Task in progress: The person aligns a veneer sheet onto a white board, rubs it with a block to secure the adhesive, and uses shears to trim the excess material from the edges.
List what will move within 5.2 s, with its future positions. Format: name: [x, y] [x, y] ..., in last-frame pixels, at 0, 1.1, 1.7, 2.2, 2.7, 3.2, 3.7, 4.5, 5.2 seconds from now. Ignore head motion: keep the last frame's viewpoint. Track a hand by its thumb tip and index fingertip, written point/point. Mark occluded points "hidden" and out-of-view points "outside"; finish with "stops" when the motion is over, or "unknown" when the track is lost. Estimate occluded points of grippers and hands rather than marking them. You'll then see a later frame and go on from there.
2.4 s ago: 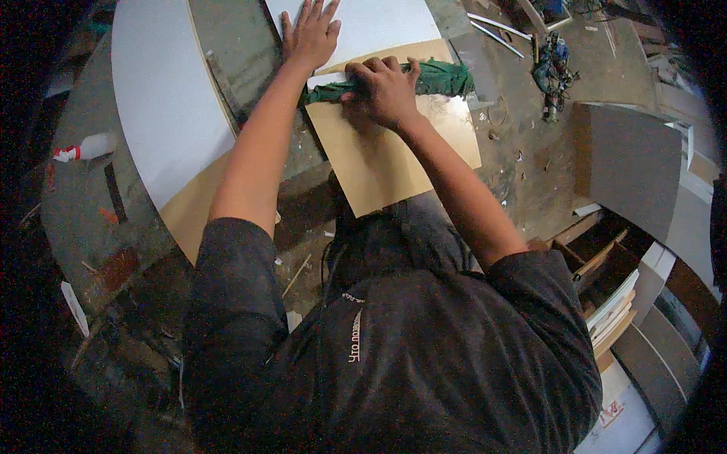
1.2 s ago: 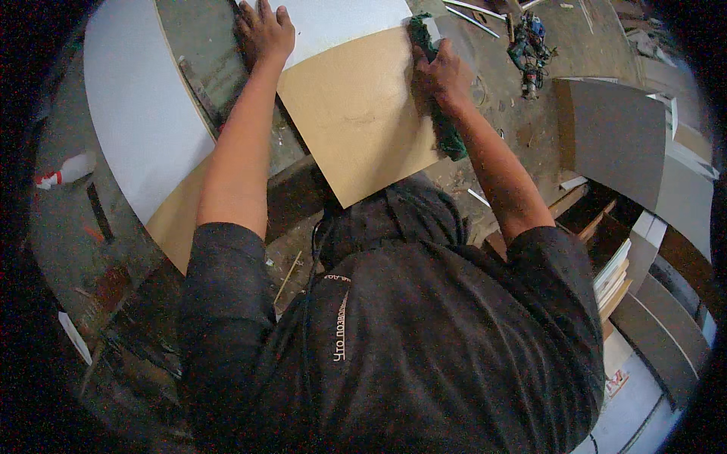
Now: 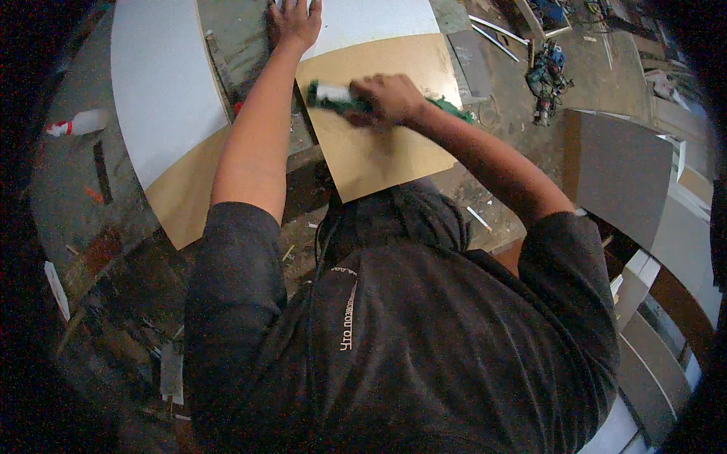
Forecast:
white board with tan veneer sheet: [369, 51] [362, 42] [366, 33] [358, 34] [364, 53] [374, 90] [380, 110] [373, 108] [384, 98]
green cloth-wrapped block: [384, 104] [409, 40] outside outside [221, 50] stops
red-handled metal file: [235, 106] [235, 106] [235, 106] [235, 106] [235, 106] [235, 106] [235, 106] [285, 160] [275, 173]
left hand: [315, 1]/outside [323, 79]/[285, 54] [340, 132]/[319, 123] [353, 151]/[347, 146] [341, 166]/[334, 158] [361, 201]/[353, 189] [295, 141]/[265, 139] [289, 190]/[286, 176] [280, 223]/[285, 202]
right hand: [354, 116]/[357, 90] [385, 18]/[400, 10] outside [358, 9]/outside [407, 35]/[405, 17] [448, 127]/[460, 112] [485, 149]/[493, 133] [446, 161]/[457, 149] [462, 168]/[466, 167]

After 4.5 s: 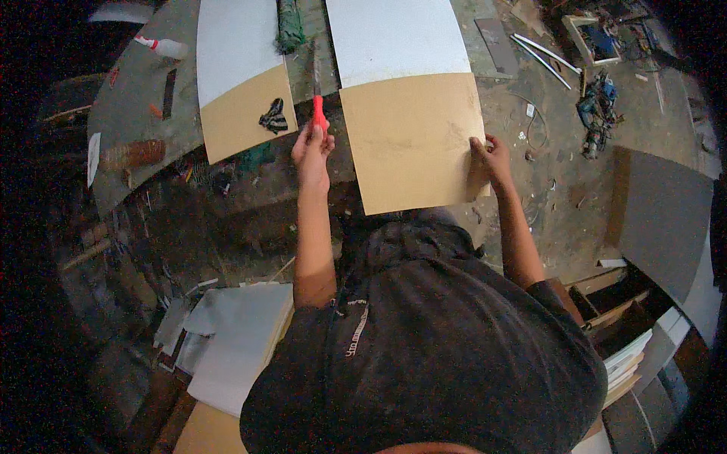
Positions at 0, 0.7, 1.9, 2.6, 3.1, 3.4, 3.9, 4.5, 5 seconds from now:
white board with tan veneer sheet: [406, 77] [418, 76] [409, 71] [397, 48] stops
green cloth-wrapped block: [290, 23] [290, 23] [290, 23] [290, 23] [307, 0] [419, 95] [459, 170] [492, 174] [322, 150]
red-handled metal file: [317, 93] [310, 96] [345, 102] [266, 121] [215, 139] [244, 53] [289, 48] [292, 42] [293, 41]
left hand: [317, 124]/[318, 118] [300, 148]/[311, 137] [324, 147]/[333, 135] [274, 178]/[277, 162] [233, 169]/[234, 160] [241, 90]/[244, 83] [261, 79]/[263, 69] [264, 75]/[264, 65] [268, 72]/[268, 62]
right hand: [473, 138]/[487, 132] [491, 152]/[497, 153] [480, 143]/[484, 144] [333, 36]/[368, 8] [315, 41]/[326, 8] [416, 142]/[429, 108] [437, 207]/[454, 188] [469, 183]/[485, 170] [346, 181]/[330, 157]

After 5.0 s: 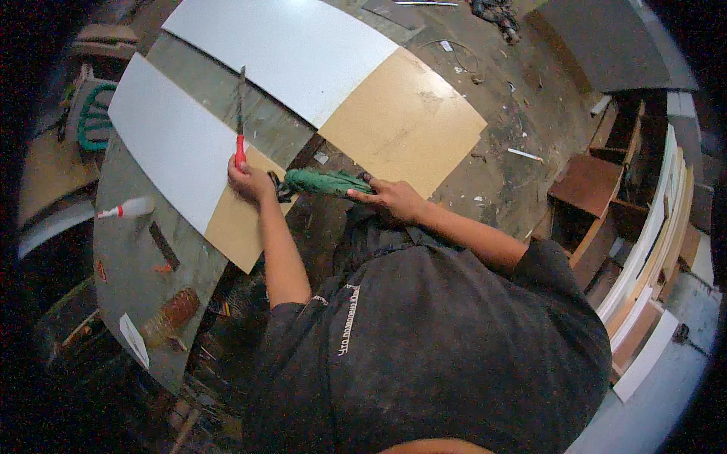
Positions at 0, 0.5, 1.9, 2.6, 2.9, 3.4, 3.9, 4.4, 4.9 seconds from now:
white board with tan veneer sheet: [335, 74] [335, 74] [335, 74] [335, 74] [330, 76] [333, 84] [339, 69] [320, 77] [320, 71]
green cloth-wrapped block: [338, 186] [258, 99] [241, 104] stops
red-handled metal file: [241, 123] [214, 145] [360, 118] [458, 138] [494, 112] [475, 107] [476, 90] [476, 73] [485, 72]
left hand: [240, 161]/[233, 155] [233, 181]/[224, 177] [338, 171]/[338, 159] [403, 156]/[386, 146] [378, 155]/[361, 158] [365, 167]/[351, 167] [386, 157]/[371, 159] [365, 172]/[351, 170] [364, 171]/[348, 168]
right hand: [375, 197]/[350, 186] [270, 112]/[282, 92] [390, 170]/[390, 163] [447, 150]/[439, 145] [493, 145]/[490, 140] [488, 122]/[475, 131] [486, 103]/[477, 113] [490, 90]/[481, 98] [496, 88]/[488, 96]

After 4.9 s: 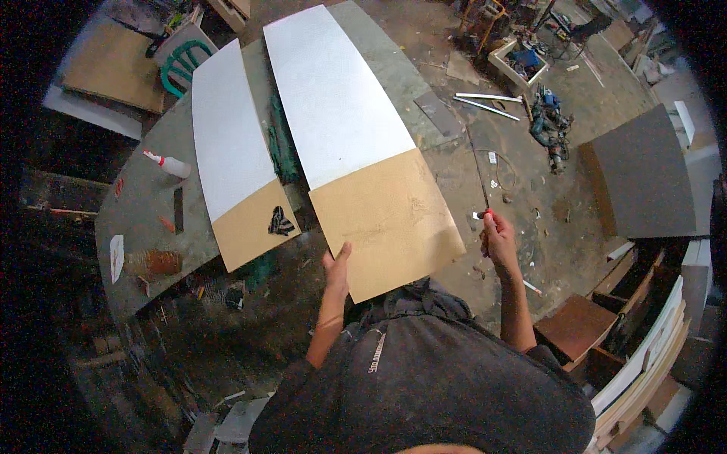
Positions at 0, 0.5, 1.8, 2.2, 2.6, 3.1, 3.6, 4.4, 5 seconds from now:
white board with tan veneer sheet: [354, 145] [354, 141] [355, 142] [356, 137] [357, 134] [359, 121] [340, 120] [366, 143] [391, 157]
red-handled metal file: [484, 195] [465, 158] [451, 149] [457, 142] [467, 132] [461, 90] [349, 136] [389, 177] [470, 176]
left hand: [351, 242]/[342, 235] [338, 244]/[339, 235] [341, 247]/[340, 240] [343, 241]/[342, 236] [345, 236]/[344, 231] [349, 237]/[351, 229] [361, 203]/[379, 203] [373, 231]/[383, 231] [381, 236]/[380, 240]
right hand: [487, 213]/[480, 217] [458, 181]/[457, 188] [431, 188]/[451, 182] [438, 179]/[457, 175] [446, 170]/[461, 165] [443, 151]/[464, 138] [396, 201]/[400, 185] [443, 215]/[441, 197] [464, 206]/[476, 201]

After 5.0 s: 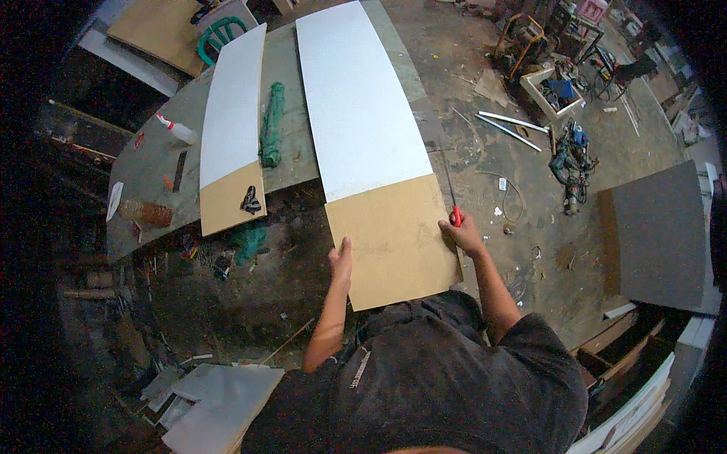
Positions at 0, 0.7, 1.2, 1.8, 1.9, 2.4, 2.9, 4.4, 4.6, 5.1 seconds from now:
white board with tan veneer sheet: [371, 159] [371, 161] [373, 164] [367, 163] [372, 161] [362, 147] [358, 146] [365, 156] [368, 157] [370, 152]
red-handled metal file: [451, 193] [457, 183] [480, 217] [447, 201] [448, 201] [444, 195] stops
left hand: [345, 236]/[347, 240] [346, 225]/[345, 229] [357, 217]/[325, 201] [355, 213]/[322, 205] [357, 203]/[324, 183] [424, 157]/[430, 154] [433, 158]/[428, 165] [433, 160]/[430, 166] [435, 165]/[432, 170] [439, 167]/[431, 170]
right hand: [437, 224]/[451, 222] [437, 212]/[450, 212] [475, 225]/[469, 234] [457, 215]/[452, 206] [456, 213]/[450, 204] [453, 205]/[449, 201] [454, 201]/[450, 199] [447, 194]/[443, 193] stops

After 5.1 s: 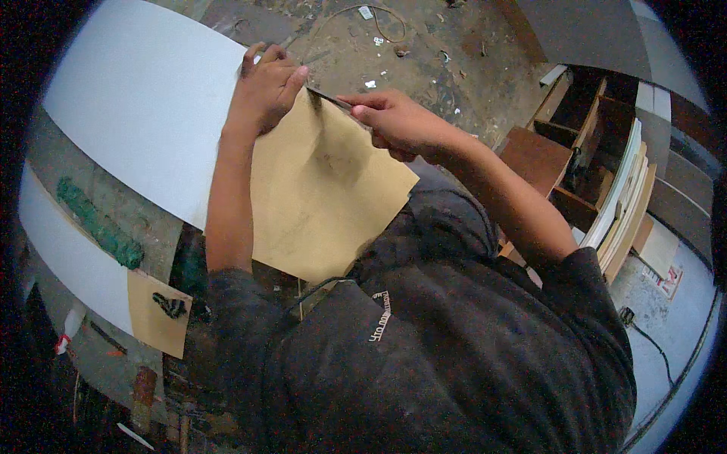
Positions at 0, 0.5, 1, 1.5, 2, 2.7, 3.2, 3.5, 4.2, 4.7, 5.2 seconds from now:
white board with tan veneer sheet: [204, 136] [208, 144] [212, 145] [217, 147] [178, 117] [161, 98] [182, 106] [198, 113] [204, 84] [229, 45] [240, 27]
red-handled metal file: [338, 103] [348, 112] [359, 129] [367, 129] [371, 144] [321, 97] [331, 98] [331, 102] [349, 69] [381, 0] [383, 8]
left hand: [305, 71]/[294, 78] [320, 88]/[305, 92] [329, 92]/[313, 100] [338, 100]/[324, 109] [341, 110]/[322, 119] [294, 63]/[291, 57] [238, 49]/[230, 37] [167, 81]/[106, 133] [177, 96]/[130, 152] [198, 67]/[145, 118] [224, 42]/[170, 87]
right hand: [353, 110]/[337, 106] [371, 123]/[354, 120] [373, 135]/[359, 128] [382, 143]/[369, 134] [385, 153]/[376, 143] [343, 113]/[330, 105] [353, 108]/[336, 102] [356, 113]/[347, 107] [365, 75]/[359, 87] [395, 16]/[402, 30] [395, 33]/[395, 21]

